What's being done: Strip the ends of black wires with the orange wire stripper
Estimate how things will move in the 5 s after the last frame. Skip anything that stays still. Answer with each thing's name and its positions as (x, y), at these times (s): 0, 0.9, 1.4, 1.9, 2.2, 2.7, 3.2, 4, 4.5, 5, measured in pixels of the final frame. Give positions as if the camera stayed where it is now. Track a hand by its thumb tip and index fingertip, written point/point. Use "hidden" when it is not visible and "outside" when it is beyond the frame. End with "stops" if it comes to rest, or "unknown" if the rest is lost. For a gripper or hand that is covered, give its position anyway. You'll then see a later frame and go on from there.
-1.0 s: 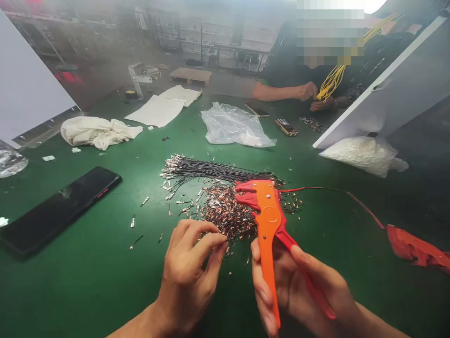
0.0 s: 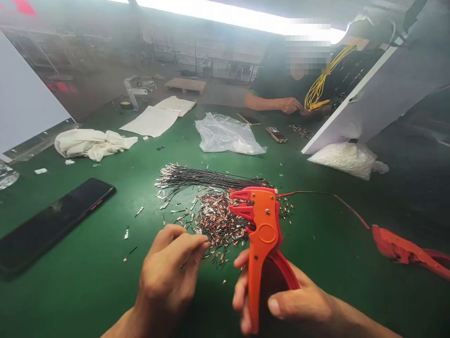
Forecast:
orange wire stripper: (266, 236) (255, 260) (258, 262) (258, 267) (258, 269) (256, 272) (261, 271) (254, 250) (258, 257) (272, 236)
short black wire: (210, 244) (202, 232) (201, 232) (199, 233) (198, 233) (201, 234) (206, 234) (208, 232) (201, 228) hidden
left hand: (202, 248)/(210, 248) (189, 238)/(200, 233) (181, 234)/(199, 232) (180, 232)/(195, 231) (181, 234)/(193, 232) (185, 235)/(197, 234) (194, 239)/(205, 236) (199, 239)/(207, 237) (194, 234)/(201, 233) (222, 273)/(233, 268)
right hand: (272, 312)/(238, 264) outside/(237, 306) outside/(244, 316) outside/(249, 324) outside/(250, 327) outside/(254, 333) (283, 323)/(259, 331) (264, 274)/(256, 309) (281, 300)/(246, 308) (256, 267)/(250, 256)

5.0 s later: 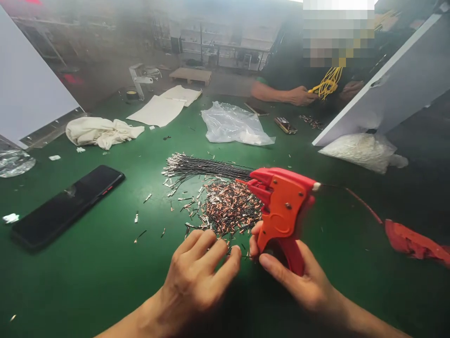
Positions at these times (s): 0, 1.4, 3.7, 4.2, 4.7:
orange wire stripper: (281, 223) (261, 215) hidden hidden (281, 278)
left hand: (229, 256)/(239, 253) (216, 250)/(229, 247) (219, 245)/(224, 244) (200, 217)/(204, 215) (201, 215)/(204, 219)
right hand: (263, 252)/(256, 242) (264, 230)/(259, 211) unknown

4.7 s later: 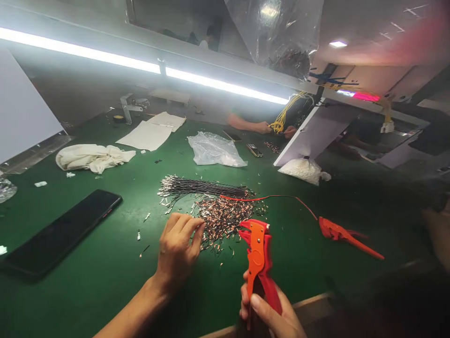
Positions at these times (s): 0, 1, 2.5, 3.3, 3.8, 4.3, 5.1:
orange wire stripper: (258, 260) (254, 240) (239, 201) (232, 218) (226, 223) (227, 223) (219, 221)
short black wire: (205, 223) (204, 221) (196, 210) (182, 209) (185, 211) (202, 241) (233, 272)
left hand: (203, 224)/(205, 226) (202, 223)/(204, 226) (204, 212)/(195, 206) (188, 210)/(184, 210) (181, 217)/(185, 214) (200, 237)/(205, 236) (231, 260)/(233, 264)
right hand: (255, 291)/(246, 277) (248, 265)/(242, 256) (236, 225)/(228, 218) (233, 254)/(217, 241) (233, 253)/(215, 247) (233, 265)/(212, 246) (233, 267)/(210, 246)

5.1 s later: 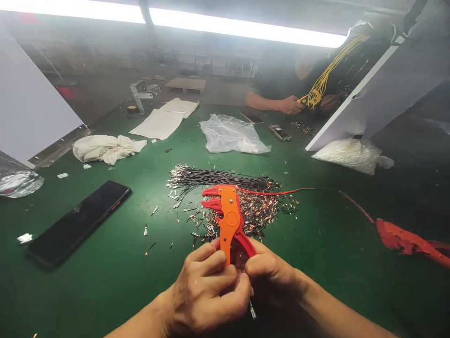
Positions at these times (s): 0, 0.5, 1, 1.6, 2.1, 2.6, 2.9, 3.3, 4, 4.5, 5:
orange wire stripper: (231, 222) (232, 223) (234, 222) (244, 233) (235, 237) (238, 237) (238, 239) (237, 232) (256, 216) (260, 229) (268, 218)
short black wire: (248, 297) (248, 301) (249, 312) (198, 231) (202, 235) (211, 242) (215, 243) (210, 235) (216, 231) (221, 236) (216, 227)
left hand: (246, 278)/(249, 285) (243, 278)/(248, 290) (239, 275)/(245, 290) (194, 230)/(201, 229) (201, 235)/(209, 234) (208, 241)/(216, 239) (212, 241)/(218, 239) (208, 237)/(215, 238) (218, 226)/(215, 242) (223, 231)/(222, 249) (220, 226)/(219, 226)
right hand: (248, 286)/(218, 255) (249, 298)/(218, 260) (256, 294)/(222, 250) (248, 300)/(219, 253) (235, 292)/(219, 268) (234, 273)/(224, 274) (235, 265)/(229, 275) (234, 253)/(232, 269) (254, 247)/(232, 231) (258, 262)/(230, 237) (268, 248)/(238, 233)

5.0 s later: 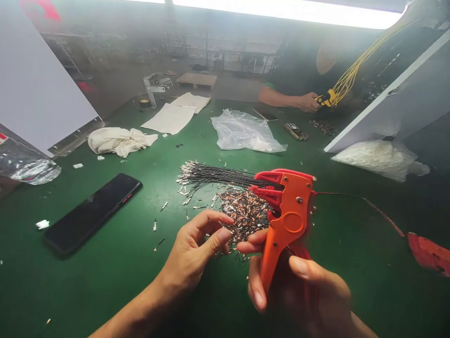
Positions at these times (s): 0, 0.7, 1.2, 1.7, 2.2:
orange wire stripper: (291, 225) (260, 253) (257, 257) (259, 253) (263, 250)
short black wire: (229, 230) (204, 208) (210, 215) (213, 216) (214, 217)
left hand: (235, 229)/(233, 229) (198, 200)/(196, 218) (205, 205)/(197, 228) (209, 207)/(207, 225) (212, 207)/(211, 224)
right hand: (291, 259)/(256, 239) (260, 297)/(231, 265) (256, 300)/(229, 273) (257, 289)/(241, 287) (256, 276)/(255, 297)

